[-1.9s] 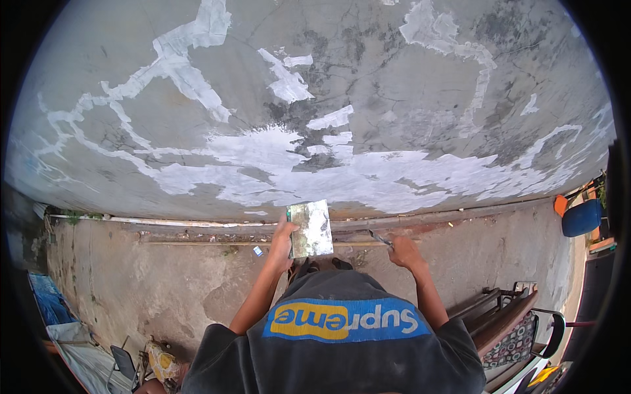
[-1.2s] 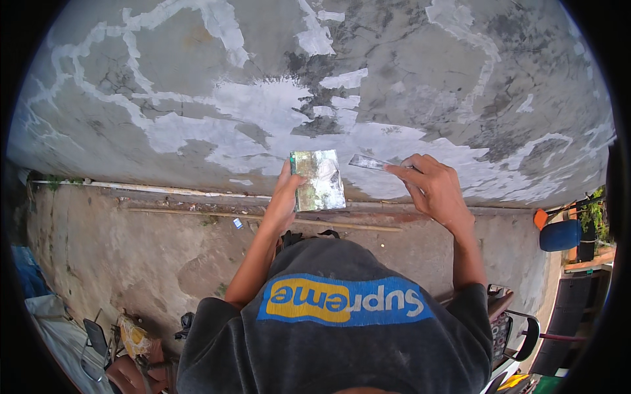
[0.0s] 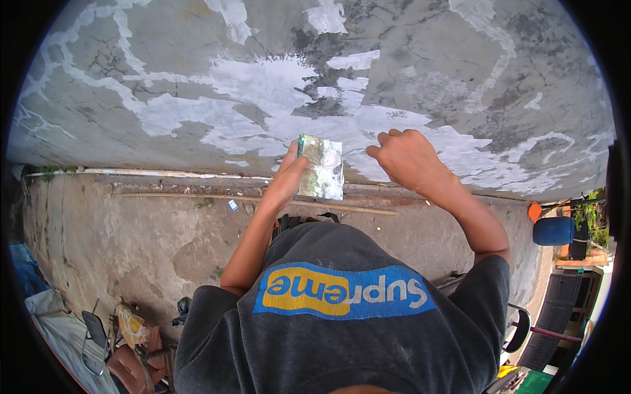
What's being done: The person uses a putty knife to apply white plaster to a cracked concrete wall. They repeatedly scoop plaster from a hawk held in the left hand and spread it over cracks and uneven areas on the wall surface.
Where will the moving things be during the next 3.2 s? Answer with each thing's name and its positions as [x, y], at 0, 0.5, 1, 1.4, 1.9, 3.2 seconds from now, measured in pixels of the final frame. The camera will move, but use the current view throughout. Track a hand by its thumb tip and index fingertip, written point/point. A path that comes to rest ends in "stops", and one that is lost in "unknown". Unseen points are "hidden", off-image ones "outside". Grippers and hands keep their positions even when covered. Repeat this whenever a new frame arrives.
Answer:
square metal plaster hawk: [320, 166] [333, 181] [336, 180] [332, 176] [332, 189] [253, 164]
putty knife with yellow handle: [367, 153] [368, 181] [372, 162] [370, 164] [375, 190] [473, 9]
left hand: [306, 161]/[299, 140] [325, 173]/[317, 158] [328, 172]/[319, 158] [323, 166]/[324, 157] [321, 182]/[326, 174] [235, 154]/[251, 150]
right hand: [387, 157]/[379, 153] [383, 175]/[375, 171] [388, 159]/[377, 156] [382, 168]/[374, 162] [387, 190]/[378, 181] [470, 30]/[476, 7]

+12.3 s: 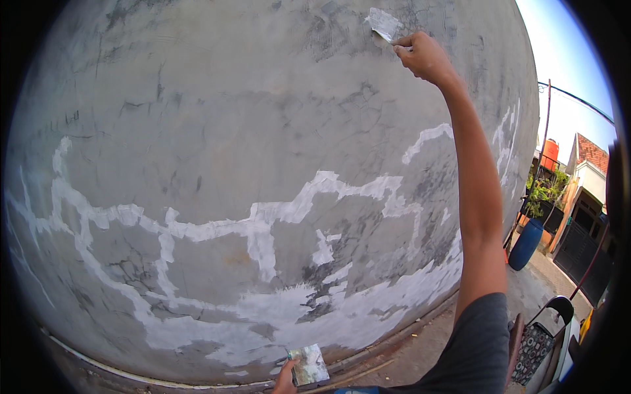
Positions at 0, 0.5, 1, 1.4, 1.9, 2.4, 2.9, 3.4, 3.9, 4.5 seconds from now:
putty knife with yellow handle: [391, 42] [399, 60] [398, 78] [406, 55] [412, 60] [402, 78] [413, 53] [419, 56] [412, 75] [417, 68]
right hand: [399, 50]/[396, 45] [408, 67]/[404, 63] [406, 90]/[403, 82] [412, 64]/[410, 58] [419, 67]/[416, 61] [404, 89]/[403, 80] [419, 62]/[417, 57] [426, 66]/[423, 61] [413, 83]/[413, 76] [423, 80]/[418, 73]

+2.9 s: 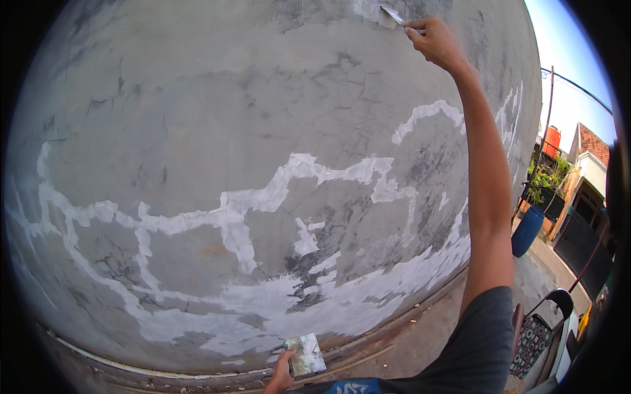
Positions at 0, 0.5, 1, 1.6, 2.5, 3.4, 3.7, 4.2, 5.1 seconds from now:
square metal plaster hawk: [305, 355] [307, 355] [308, 354] [310, 354] [334, 348] [324, 353] [322, 347] stops
putty knife with yellow handle: [402, 22] [409, 26] [403, 46] [409, 39] [425, 29] [417, 33] [395, 9] [420, 21] outside
left hand: [294, 351]/[297, 345] [294, 351]/[297, 345] [297, 350]/[299, 345] [298, 351]/[300, 346] [323, 347]/[322, 342] [315, 347]/[314, 342] stops
right hand: [409, 31]/[407, 26] [418, 35]/[415, 31] [403, 55]/[404, 48] [415, 51]/[410, 45] [435, 39]/[424, 29] [422, 47]/[417, 35] [404, 19]/[396, 8] [430, 30]/[421, 20] [410, 1]/outside

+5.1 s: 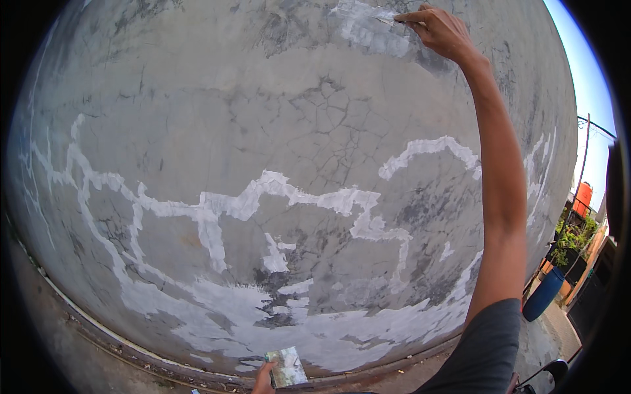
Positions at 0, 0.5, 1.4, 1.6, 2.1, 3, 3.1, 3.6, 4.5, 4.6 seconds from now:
square metal plaster hawk: [286, 367] [288, 367] [279, 366] [280, 365] [277, 366] [271, 367] [272, 365] [263, 366] stops
putty knife with yellow handle: [396, 19] [402, 20] [399, 35] [408, 14] [398, 2] [379, 15] [392, 0] outside [379, 5] outside
left hand: [274, 362]/[276, 358] [275, 361]/[278, 358] [267, 359]/[272, 357] [267, 358]/[272, 356] [264, 358]/[270, 356] [259, 358]/[265, 357] [258, 357]/[265, 356] [254, 356]/[261, 356] stops
right hand: [412, 23]/[401, 16] [410, 28]/[405, 18] [412, 39]/[406, 34] [424, 22]/[414, 15] [410, 12]/[403, 5] [399, 16]/[399, 22] [407, 7]/[406, 13] [393, 2]/outside [390, 12]/[386, 12] [394, 4]/[390, 4]

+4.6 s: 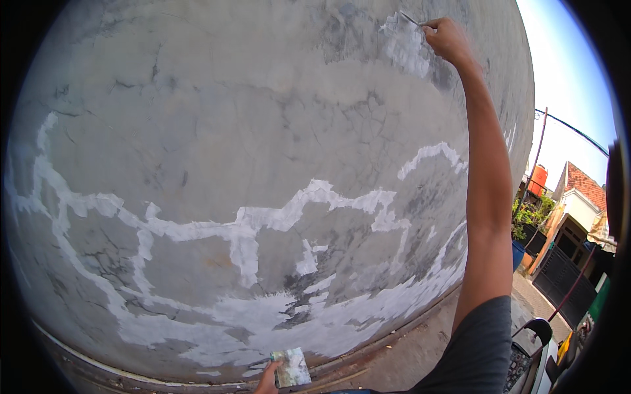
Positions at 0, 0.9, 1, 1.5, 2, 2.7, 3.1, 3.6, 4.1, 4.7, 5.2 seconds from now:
square metal plaster hawk: [291, 367] [286, 377] [281, 379] [274, 379] [272, 380] [267, 378] stops
putty knife with yellow handle: [418, 25] [405, 68] [410, 50] [388, 61] [398, 46] [401, 45] [411, 26] [419, 31] [409, 25] [412, 47] [389, 65]
left hand: [276, 360]/[282, 359] [270, 368]/[277, 367] [268, 368]/[275, 367] [259, 370]/[266, 370] [256, 371]/[265, 370] stops
right hand: [430, 34]/[422, 29] [416, 78]/[409, 69] [418, 60]/[414, 51] [401, 70]/[394, 61] [413, 56]/[401, 46] [410, 54]/[404, 48] [418, 37]/[412, 29] [429, 40]/[420, 33] [421, 35]/[411, 29] [424, 60]/[418, 53] [392, 84]/[389, 69]

